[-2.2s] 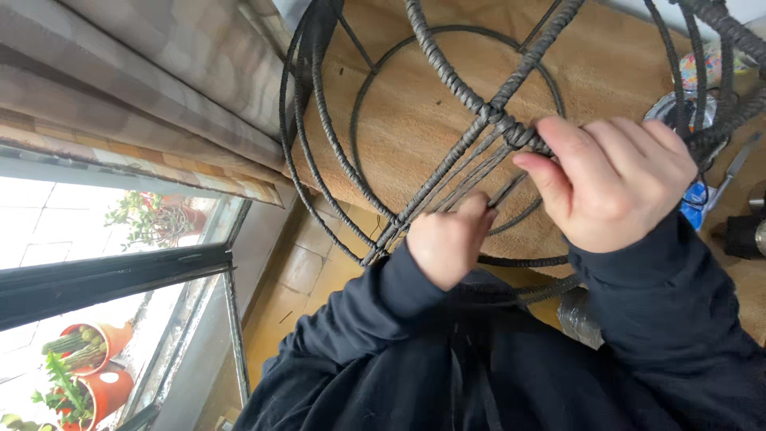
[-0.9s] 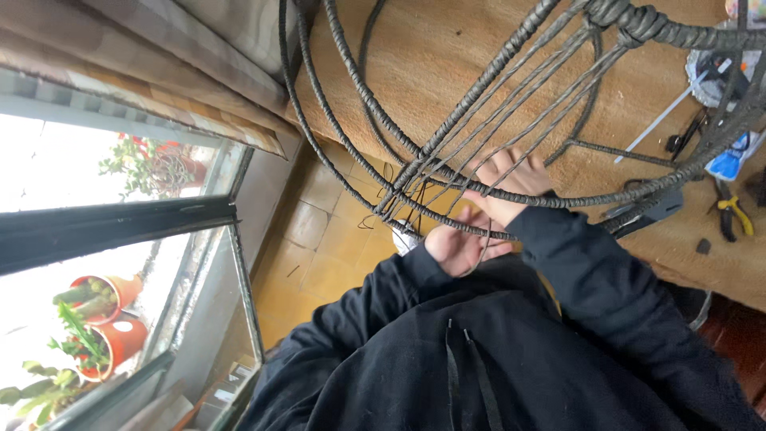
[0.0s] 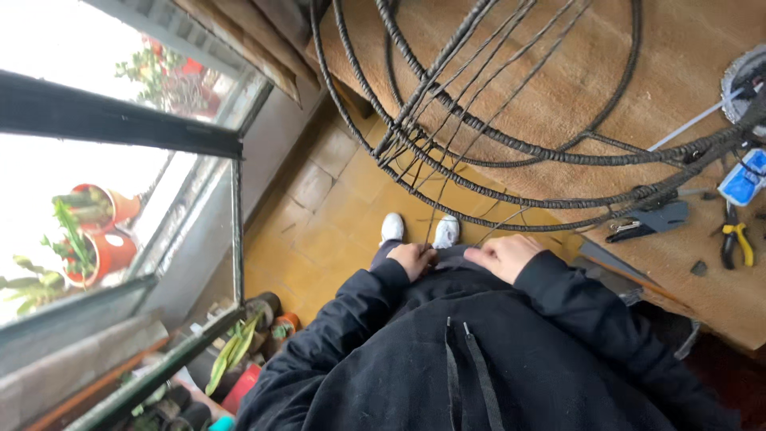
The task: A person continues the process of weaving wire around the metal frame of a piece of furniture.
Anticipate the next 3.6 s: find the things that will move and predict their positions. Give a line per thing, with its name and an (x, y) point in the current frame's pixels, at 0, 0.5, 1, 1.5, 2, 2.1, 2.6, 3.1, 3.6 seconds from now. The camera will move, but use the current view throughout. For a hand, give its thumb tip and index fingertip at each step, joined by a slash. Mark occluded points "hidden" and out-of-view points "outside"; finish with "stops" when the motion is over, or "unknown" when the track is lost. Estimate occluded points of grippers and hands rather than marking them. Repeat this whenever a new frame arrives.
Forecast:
dark twisted weaving wire: (449, 227) (485, 245) (490, 234) (472, 244) (481, 253) (480, 257) (472, 236) (487, 244) (451, 254)
left hand: (435, 248)/(428, 256) (420, 227)/(410, 208) (429, 287)/(418, 273) (448, 271)/(448, 264) (460, 271)/(444, 271) (455, 271)/(442, 272) (447, 260)/(448, 254) (419, 239)/(422, 234) (454, 233)/(456, 225)
right hand: (466, 250)/(481, 256) (452, 260)/(445, 263) (489, 267)/(477, 250) (477, 256)/(472, 238) (497, 247)/(495, 246) (531, 251)/(540, 240) (462, 270)/(476, 252) (530, 278)/(536, 270) (453, 282)/(445, 273)

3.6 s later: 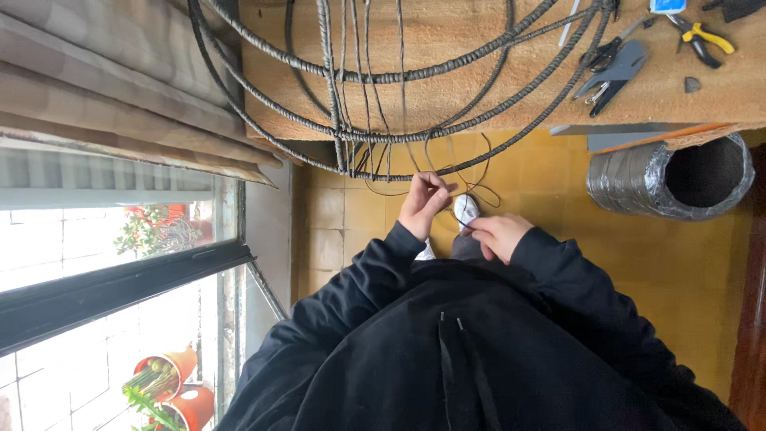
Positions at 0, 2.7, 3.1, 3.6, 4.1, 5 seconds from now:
dark twisted weaving wire: (455, 210) (494, 169) (467, 205) (448, 197) (410, 199) (393, 176)
left hand: (445, 190)/(442, 184) (453, 251)/(459, 242) (468, 239)/(467, 235) (450, 203)/(471, 177) (425, 206)/(408, 204) (399, 194)/(405, 186)
right hand: (474, 232)/(462, 230) (493, 204)/(474, 197) (492, 205)/(501, 238) (474, 250)/(476, 247) (471, 225)/(472, 210) (380, 119)/(386, 127)

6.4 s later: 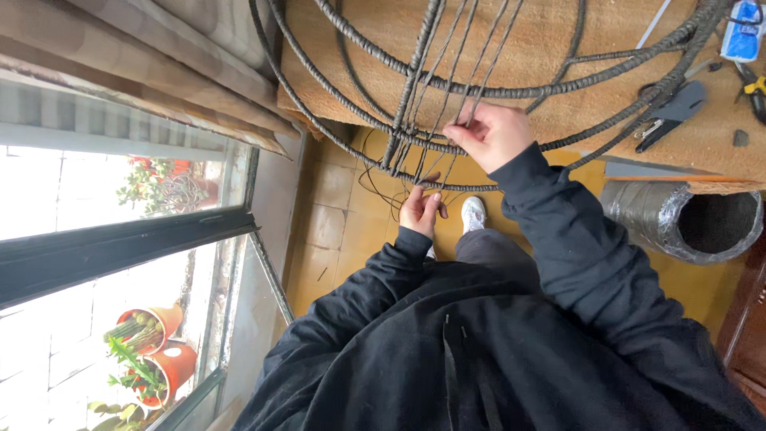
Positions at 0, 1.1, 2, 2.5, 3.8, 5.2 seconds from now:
cord-wrapped metal furniture frame: (485, 84) (487, 59) outside (595, 19) (568, 29) (548, 20)
dark twisted weaving wire: (445, 180) (439, 180) (453, 131) (467, 235) (475, 199) (496, 151)
left hand: (438, 189)/(440, 173) (439, 182)/(447, 180) (461, 130)/(462, 156) (466, 240)/(457, 262) (474, 197)/(478, 207) (487, 142)/(497, 129)
right hand: (444, 129)/(452, 128) (482, 123)/(497, 110) outside (686, 151)/(734, 120) (575, 153)/(536, 29) (494, 157)/(499, 142)

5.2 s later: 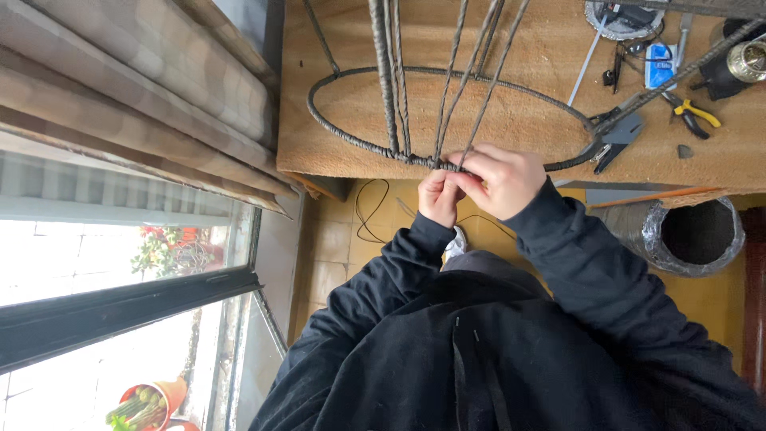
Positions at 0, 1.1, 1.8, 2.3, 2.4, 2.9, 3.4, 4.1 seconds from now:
cord-wrapped metal furniture frame: (479, 72) (480, 74) (480, 78) (483, 84) (480, 86) (482, 90) (488, 91) (478, 91)
dark twisted weaving wire: (457, 174) (451, 170) (457, 186) (471, 206) (476, 212) (486, 225) (478, 214) (468, 212)
left hand: (453, 171)/(460, 159) (461, 180)/(452, 183) (465, 187)/(466, 188) (474, 197)/(482, 210) (472, 194)/(483, 208) (461, 188)/(482, 187) (464, 191)/(479, 189) (453, 194)/(471, 194)
right hand: (450, 172)/(452, 161) (463, 191)/(466, 115) (478, 180)/(478, 164) (469, 214)/(479, 217) (487, 233)/(485, 236) (531, 302)/(529, 292) (486, 225)/(492, 227) (472, 218)/(479, 227)

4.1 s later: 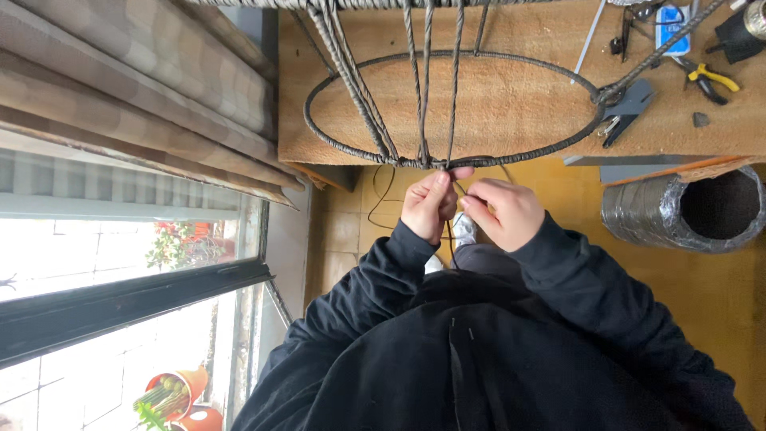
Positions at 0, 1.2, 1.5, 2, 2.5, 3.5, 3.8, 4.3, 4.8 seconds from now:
cord-wrapped metal furniture frame: (464, 66) (460, 69) (464, 67) (461, 69) (452, 69) (447, 71) (443, 73) (448, 81) (448, 79)
dark twisted weaving wire: (461, 192) (467, 187) (471, 200) (467, 208) (450, 207) (445, 221) (442, 208) (435, 205) (443, 203)
left hand: (445, 174)/(464, 173) (443, 173)/(456, 170) (444, 177)/(459, 174) (445, 182)/(456, 182) (438, 180)/(448, 181) (434, 187)/(438, 193) (431, 189)/(433, 200) (441, 196)/(440, 206) (438, 194)/(435, 213)
right hand: (465, 197)/(473, 206) (505, 206)/(503, 185) (502, 216)/(500, 216) (492, 222)/(494, 203) (479, 235)/(481, 212) (456, 227)/(449, 210) (491, 272)/(485, 221) (452, 222)/(446, 210) (448, 230)/(447, 208)

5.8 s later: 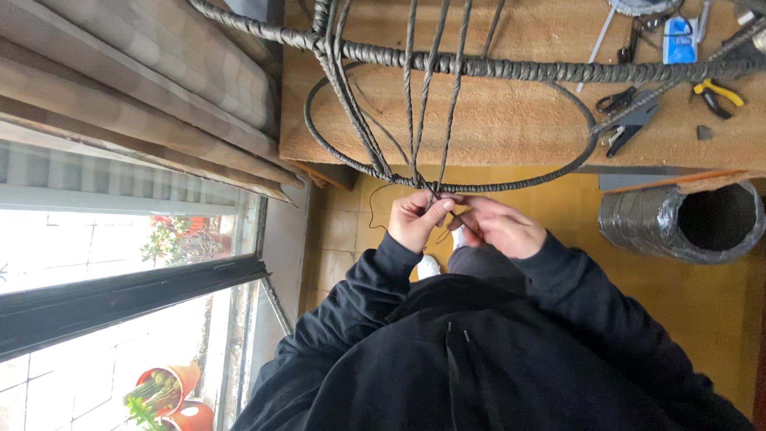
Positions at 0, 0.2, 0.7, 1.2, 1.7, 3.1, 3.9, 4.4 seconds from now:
cord-wrapped metal furniture frame: (464, 81) (468, 84) (464, 74) (468, 85) (463, 78) (438, 88) (437, 91) (442, 83)
dark twisted weaving wire: (455, 218) (444, 211) (531, 191) (453, 211) (484, 210) (407, 196) (395, 214) (367, 217)
left hand: (462, 195)/(451, 215) (432, 193)/(448, 216) (425, 192)/(450, 195) (451, 199)/(445, 217) (424, 186)/(447, 193) (426, 214)/(409, 192) (394, 237)/(393, 214) (228, 252)/(257, 239)
right hand: (476, 219)/(449, 201) (521, 235)/(509, 227) (676, 208)/(678, 197) (457, 229)/(457, 216) (694, 184)/(690, 198) (421, 190)/(417, 180) (426, 188)/(419, 175) (434, 185)/(426, 173)

